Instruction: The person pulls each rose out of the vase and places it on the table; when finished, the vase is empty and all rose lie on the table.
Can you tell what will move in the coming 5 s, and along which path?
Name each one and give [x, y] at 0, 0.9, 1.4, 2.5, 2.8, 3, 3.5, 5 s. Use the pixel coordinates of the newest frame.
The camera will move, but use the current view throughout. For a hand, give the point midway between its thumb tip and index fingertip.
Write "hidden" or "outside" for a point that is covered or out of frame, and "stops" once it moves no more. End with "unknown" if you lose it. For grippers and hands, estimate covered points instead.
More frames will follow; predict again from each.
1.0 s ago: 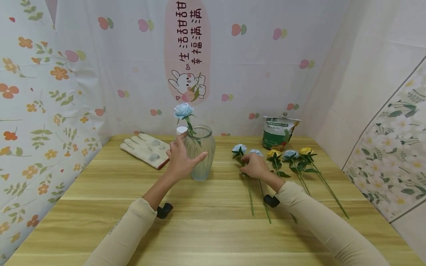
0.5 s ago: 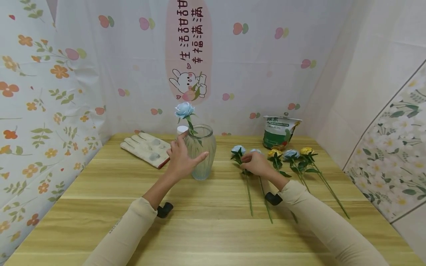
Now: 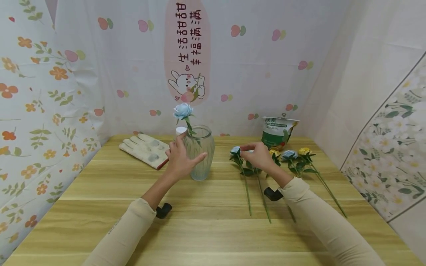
light blue rose with leafy stem: [190, 129] [190, 129] [190, 129] [189, 130] [189, 131] [189, 130] [190, 131] [200, 133]
right hand: [243, 151] [224, 135] [207, 129] [196, 136] [196, 135] [197, 134] [200, 129] [201, 133]

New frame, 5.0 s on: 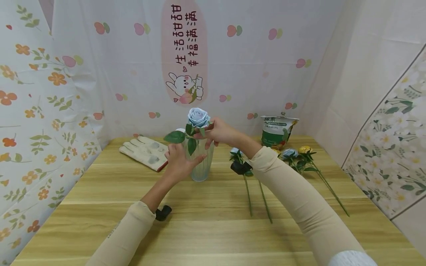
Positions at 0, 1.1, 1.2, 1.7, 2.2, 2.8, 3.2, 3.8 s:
light blue rose with leafy stem: [198, 134] [209, 111] [210, 110] [222, 103] [244, 97] [241, 121] [235, 141] [231, 159]
right hand: [199, 134] [209, 109] [211, 107] [228, 96] [249, 91] [242, 118] [236, 137] [231, 156]

